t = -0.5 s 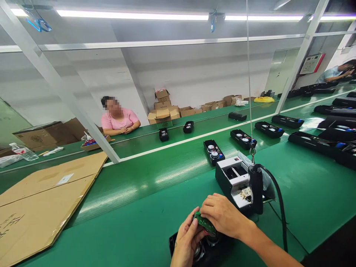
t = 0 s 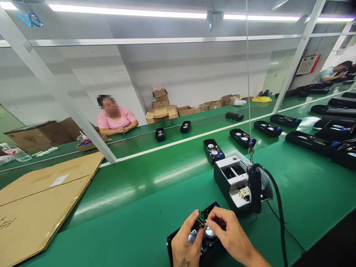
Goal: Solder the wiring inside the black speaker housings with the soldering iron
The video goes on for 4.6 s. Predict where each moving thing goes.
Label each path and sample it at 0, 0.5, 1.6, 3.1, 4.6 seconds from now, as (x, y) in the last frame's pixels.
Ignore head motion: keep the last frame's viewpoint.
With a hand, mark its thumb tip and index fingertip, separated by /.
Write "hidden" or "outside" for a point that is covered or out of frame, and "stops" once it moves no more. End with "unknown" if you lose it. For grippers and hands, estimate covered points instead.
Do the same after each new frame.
left hand: (201, 226)/(197, 213) (200, 226)/(201, 216) (201, 220)/(199, 208) (209, 224)/(206, 215) (204, 227)/(200, 217)
right hand: (207, 221)/(210, 231) (208, 223)/(211, 232) (209, 213)/(202, 217) (209, 214)/(207, 218) (209, 224)/(208, 230)

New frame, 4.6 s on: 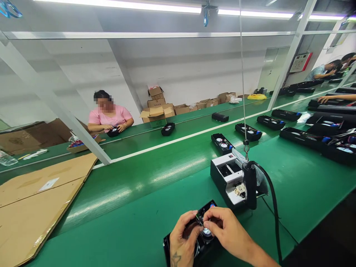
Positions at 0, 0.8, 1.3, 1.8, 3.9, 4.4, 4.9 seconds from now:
black speaker housing: (196, 237) (196, 237) (196, 237) (196, 237) (196, 242) (182, 242) (174, 242)
small green circuit board: (200, 220) (198, 219) (198, 221) (198, 222) (211, 249) (194, 223) (174, 215)
left hand: (200, 226)/(196, 217) (198, 225)/(193, 213) (199, 228)/(196, 214) (200, 229)/(198, 213) (174, 244)/(170, 230) unknown
right hand: (205, 223)/(204, 230) (201, 224)/(200, 228) (203, 224)/(203, 230) (205, 216)/(202, 221) (218, 217)/(222, 221) (201, 211)/(193, 226) (184, 223)/(178, 210)

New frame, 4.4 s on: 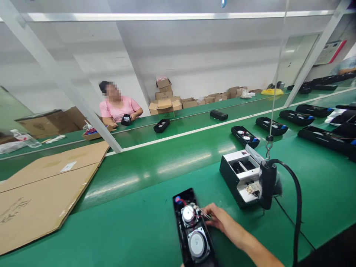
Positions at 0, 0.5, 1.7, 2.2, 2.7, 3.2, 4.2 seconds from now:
black speaker housing: (193, 231) (185, 230) (205, 231) (205, 223) (201, 219) (201, 219) (206, 232)
hanging black electric screwdriver: (268, 185) (268, 185) (268, 185) (268, 185) (268, 185) (268, 185) (280, 197)
small green circuit board: (204, 214) (184, 205) (202, 246) hidden hidden hidden (212, 239)
right hand: (212, 204)/(202, 217) (195, 213)/(189, 201) (215, 242)/(210, 252) (209, 248)/(200, 239) (202, 234)/(197, 224) (200, 236)/(198, 229) (258, 193)/(266, 194)

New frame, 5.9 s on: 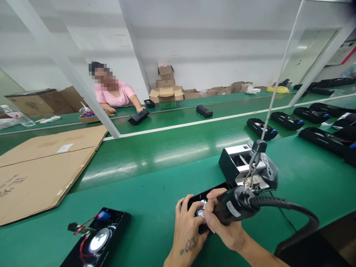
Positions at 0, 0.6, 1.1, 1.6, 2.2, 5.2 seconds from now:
black speaker housing: (207, 210) (206, 208) (214, 207) (213, 216) (214, 210) (182, 140)
hanging black electric screwdriver: (233, 205) (231, 208) (221, 224) (301, 172) (273, 205) (262, 180)
left hand: (206, 223)/(208, 223) (204, 220)/(210, 208) (198, 216)/(205, 206) (200, 235)/(194, 220) (218, 228)/(210, 229) unknown
right hand: (207, 212)/(210, 199) (206, 211)/(209, 202) (197, 234)/(202, 226) (273, 162)/(281, 161) (241, 205)/(244, 193) unknown

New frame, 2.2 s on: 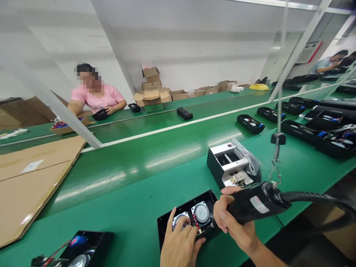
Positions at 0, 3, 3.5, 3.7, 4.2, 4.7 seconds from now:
black speaker housing: (190, 222) (159, 152) stops
black speaker housing: (82, 253) hidden (143, 228) (165, 221) (188, 215) (188, 215)
hanging black electric screwdriver: (253, 203) (244, 179) stops
small green circuit board: (42, 261) (42, 261) (118, 238) (140, 232) (184, 218) (187, 219)

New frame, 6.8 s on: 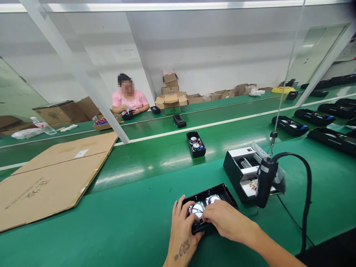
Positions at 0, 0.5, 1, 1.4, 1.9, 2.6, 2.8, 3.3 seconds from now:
black speaker housing: (208, 210) (208, 206) (205, 201) (205, 200) (205, 199) (207, 205) (207, 212) (210, 210)
hanging black electric screwdriver: (266, 182) (266, 182) (266, 182) (266, 182) (266, 182) (266, 182) (266, 181) (333, 186)
small green circuit board: (201, 222) hidden hidden hidden hidden hidden (211, 220) (211, 220)
left hand: (193, 229)/(197, 223) (199, 226)/(199, 221) (196, 214)/(193, 208) (197, 215)/(193, 208) (197, 215)/(192, 209) (198, 227)/(196, 219) (196, 229)/(199, 227) (199, 228)/(203, 228)
right hand: (212, 218)/(207, 227) (211, 224)/(201, 216) (205, 212)/(197, 204) (206, 211)/(201, 205) (202, 215)/(197, 205) (208, 213)/(201, 200) (261, 187)/(268, 181) (282, 179)/(294, 176)

